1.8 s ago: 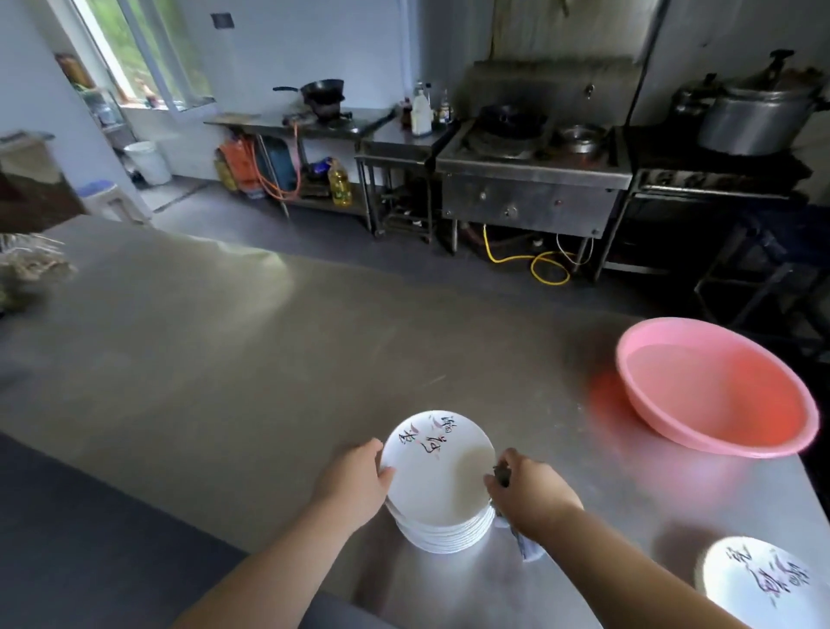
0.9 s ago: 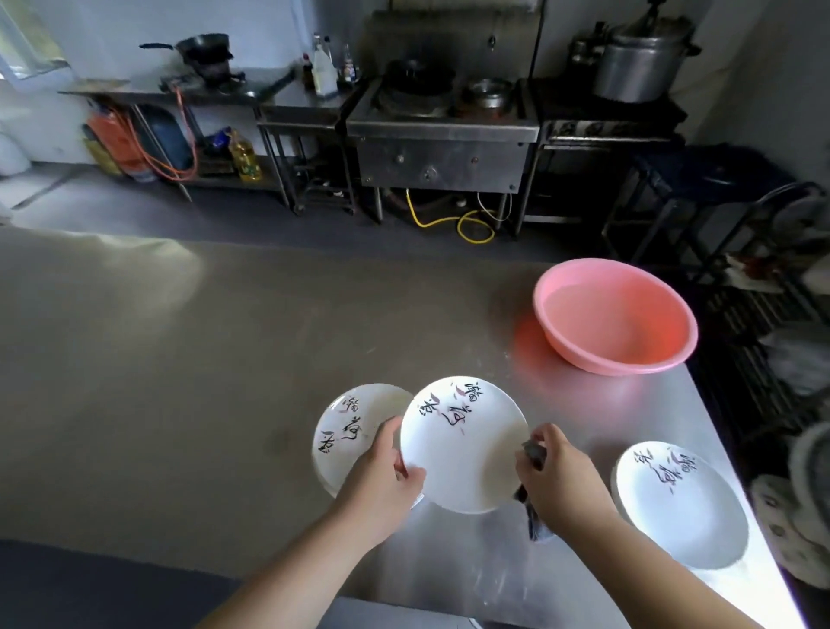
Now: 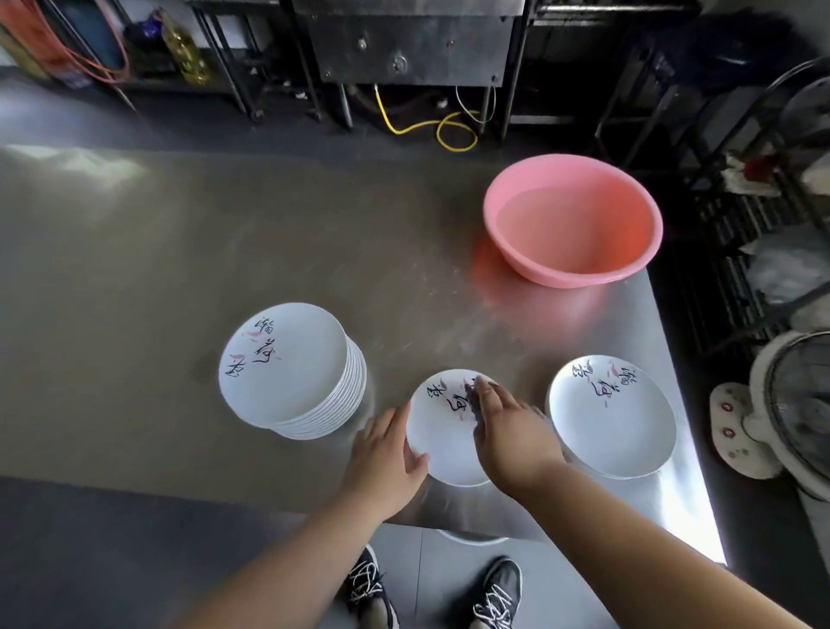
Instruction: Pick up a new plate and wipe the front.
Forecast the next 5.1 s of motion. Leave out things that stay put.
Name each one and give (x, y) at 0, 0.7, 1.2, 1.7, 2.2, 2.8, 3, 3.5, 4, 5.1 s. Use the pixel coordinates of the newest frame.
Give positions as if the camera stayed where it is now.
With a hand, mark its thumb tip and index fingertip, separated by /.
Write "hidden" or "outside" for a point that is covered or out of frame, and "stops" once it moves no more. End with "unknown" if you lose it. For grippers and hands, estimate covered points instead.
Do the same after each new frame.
white plate with calligraphy: (460, 428) (465, 427) (464, 424) (463, 424) (460, 427) (456, 424) (456, 442) (452, 428) (449, 419) (445, 411)
gray cleaning cloth: (476, 401) (480, 443) (485, 428) (496, 417) (487, 395) (492, 417) (497, 428) (496, 421) (494, 417) (487, 411)
left hand: (423, 453)/(410, 405) (424, 461)/(413, 410) (425, 461)/(413, 407) (426, 459)/(411, 409) (420, 460)/(409, 409) (434, 470)/(406, 420) (425, 486)/(406, 460) (423, 475)/(413, 465) (428, 464)/(416, 437) (426, 465)/(426, 453)
right hand: (485, 420)/(483, 377) (442, 513)/(444, 458) (454, 496)/(458, 433) (461, 457)/(479, 404) (468, 421)/(480, 381) (470, 444)/(498, 407) (477, 465)/(499, 424) (477, 450)/(498, 414) (479, 442)/(496, 408) (469, 437)/(491, 399)

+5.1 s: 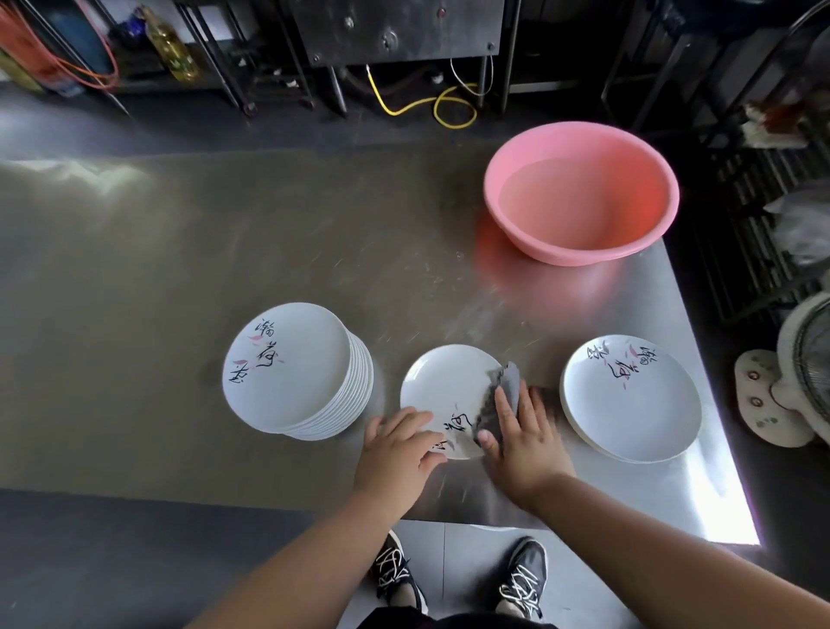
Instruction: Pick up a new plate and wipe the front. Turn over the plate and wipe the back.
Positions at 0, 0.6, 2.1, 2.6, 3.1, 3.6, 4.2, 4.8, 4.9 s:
white plate with calligraphy: (456, 402) (453, 402) (446, 400) (468, 370) (496, 283) (526, 247) (520, 263) (494, 245) (499, 259)
gray cleaning cloth: (499, 399) (502, 432) (511, 433) (524, 400) (641, 232) (488, 240) (542, 240) (582, 249) (595, 246)
left hand: (440, 458)/(440, 445) (462, 459)/(456, 439) (421, 406)/(382, 379) (398, 335)/(410, 366) (441, 286)/(445, 244) (466, 250)/(477, 193) (455, 262)/(462, 192) (411, 257)/(423, 179) (414, 260)/(429, 181)
right hand: (483, 427)/(504, 387) (470, 467)/(488, 435) (498, 409)/(509, 409) (538, 333)/(523, 374) (629, 235)/(633, 188) (467, 373)/(502, 233) (493, 357)/(555, 196) (582, 301)/(601, 183) (620, 284)/(626, 162)

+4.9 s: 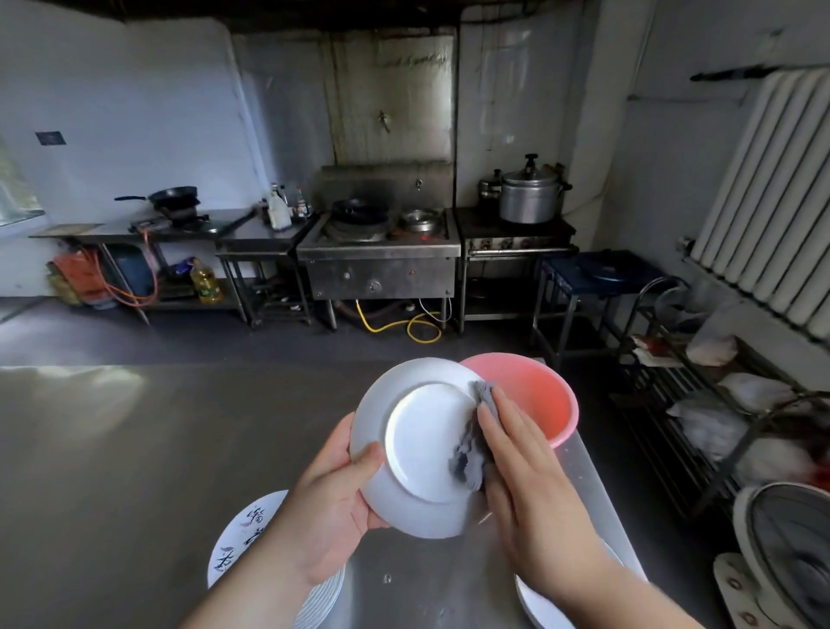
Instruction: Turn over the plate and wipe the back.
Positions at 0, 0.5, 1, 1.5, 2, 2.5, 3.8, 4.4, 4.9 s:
white plate with calligraphy: (429, 447) (431, 442) (446, 437) (440, 449) (453, 450) (442, 434) (466, 443) (547, 572) (606, 584)
gray cleaning cloth: (475, 441) (479, 431) (504, 412) (487, 430) (506, 415) (489, 426) (496, 471) outside outside
left hand: (386, 448)/(395, 408) (387, 444)/(398, 405) (388, 421)/(413, 400) (406, 455)/(412, 412) (414, 444)/(419, 400) (423, 454)/(417, 400) (460, 476)/(442, 432) (521, 565)/(516, 522) (557, 524)/(518, 534)
right hand: (490, 461)/(481, 402) (490, 445)/(481, 389) (506, 425)/(486, 375) (502, 434)/(488, 386) (517, 420)/(486, 379) (507, 423)/(499, 377) (485, 502)/(483, 442) (626, 542)/(634, 618) (673, 589)/(662, 593)

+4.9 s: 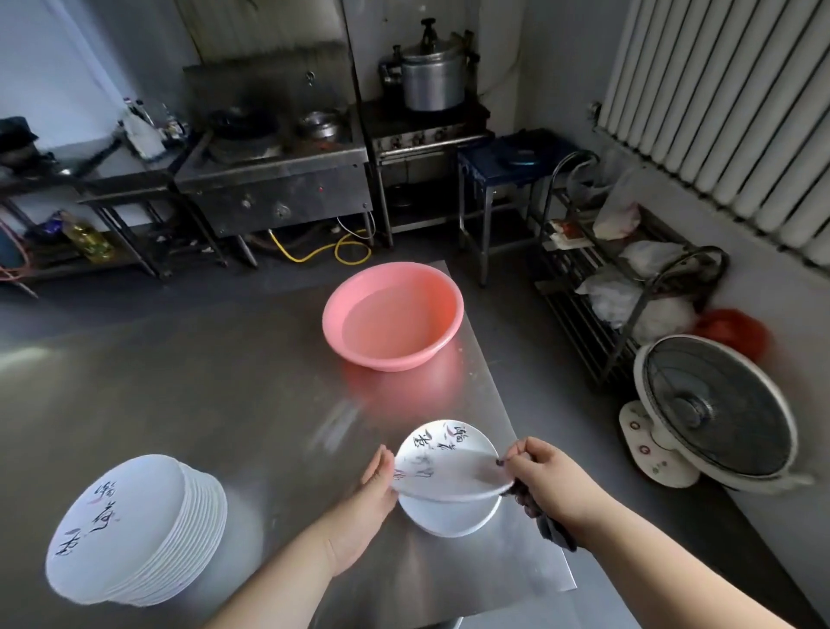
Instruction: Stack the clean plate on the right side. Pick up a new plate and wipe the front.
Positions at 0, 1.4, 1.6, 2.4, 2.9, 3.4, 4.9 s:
white plate with calligraphy: (115, 528) (115, 528) (115, 528) (118, 524) (137, 509) (295, 535) (328, 538)
gray cleaning cloth: (542, 515) hidden (327, 447) (189, 495) (212, 498) (359, 539) (327, 560)
left hand: (391, 436)/(381, 447) (338, 474)/(329, 457) (217, 481)/(214, 469) (66, 545)/(51, 551) (82, 537)/(77, 527) (251, 563)/(246, 535) (297, 588)/(281, 533)
right hand: (513, 468)/(509, 471) (400, 445)/(413, 415) (296, 440)/(322, 437) (177, 498)/(194, 488) (204, 492)/(212, 480) (352, 531)/(358, 521) outside/(323, 590)

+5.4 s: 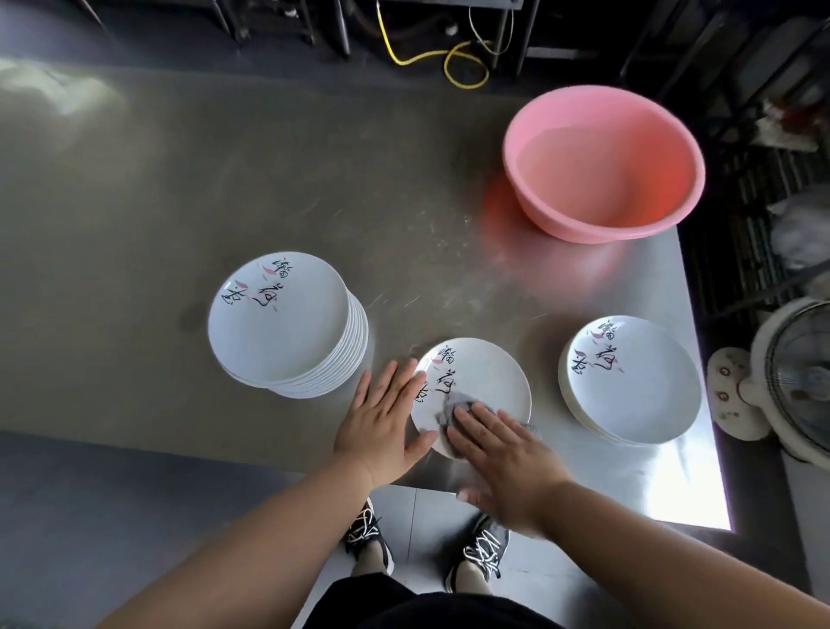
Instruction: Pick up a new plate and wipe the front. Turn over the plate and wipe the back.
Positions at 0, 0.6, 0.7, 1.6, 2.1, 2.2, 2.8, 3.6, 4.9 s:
gray cleaning cloth: (464, 415) (497, 381) (487, 405) (472, 351) (496, 360) (503, 367) (500, 420) (507, 392) (497, 442)
left hand: (430, 429)/(416, 372) (432, 428)/(416, 370) (431, 427)/(417, 370) (428, 425)/(421, 366) (437, 437)/(413, 379) (443, 437)/(412, 384) (460, 451)/(416, 415) (446, 450)/(434, 437) (435, 445)/(439, 421)
right hand: (458, 490)/(455, 424) (474, 438)/(491, 379) (468, 481)/(479, 421) (463, 402)/(465, 343) (479, 404)/(488, 355) (479, 417)/(495, 371) (476, 470)/(494, 420) (477, 435)/(500, 388) (496, 427)/(508, 450)

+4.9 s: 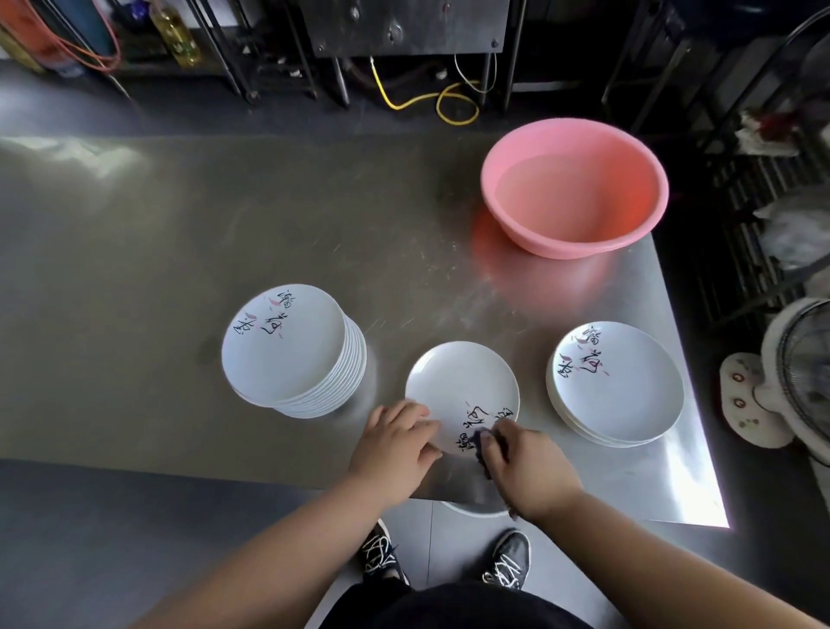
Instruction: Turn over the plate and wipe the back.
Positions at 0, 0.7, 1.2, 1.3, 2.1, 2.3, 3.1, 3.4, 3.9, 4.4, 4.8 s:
white plate with calligraphy: (463, 398) (465, 387) (490, 305) (494, 289) (492, 212) (479, 219) (468, 195) (503, 219) (475, 159) (497, 225) (473, 206)
gray cleaning cloth: (488, 447) (513, 426) (568, 386) (581, 369) (476, 180) (456, 251) (575, 245) (636, 46) (633, 32) (625, 67) (607, 95)
left hand: (433, 455)/(436, 433) (444, 388)/(402, 379) (441, 311)/(418, 265) (442, 304)/(444, 255) (437, 243)/(439, 157) (425, 246)/(421, 168) (392, 226)/(392, 136) (390, 239)/(416, 125) (388, 200)/(386, 92) (391, 155)/(423, 94) (372, 156)/(396, 94)
right hand: (485, 433)/(499, 454) (521, 386)/(523, 391) (565, 283)/(571, 276) (568, 273)/(577, 245) (434, 289)/(474, 148) (433, 358)/(464, 215) (549, 302)/(572, 190) (678, 58)/outside (605, 78)/outside (613, 126)/outside (588, 147)/(593, 29)

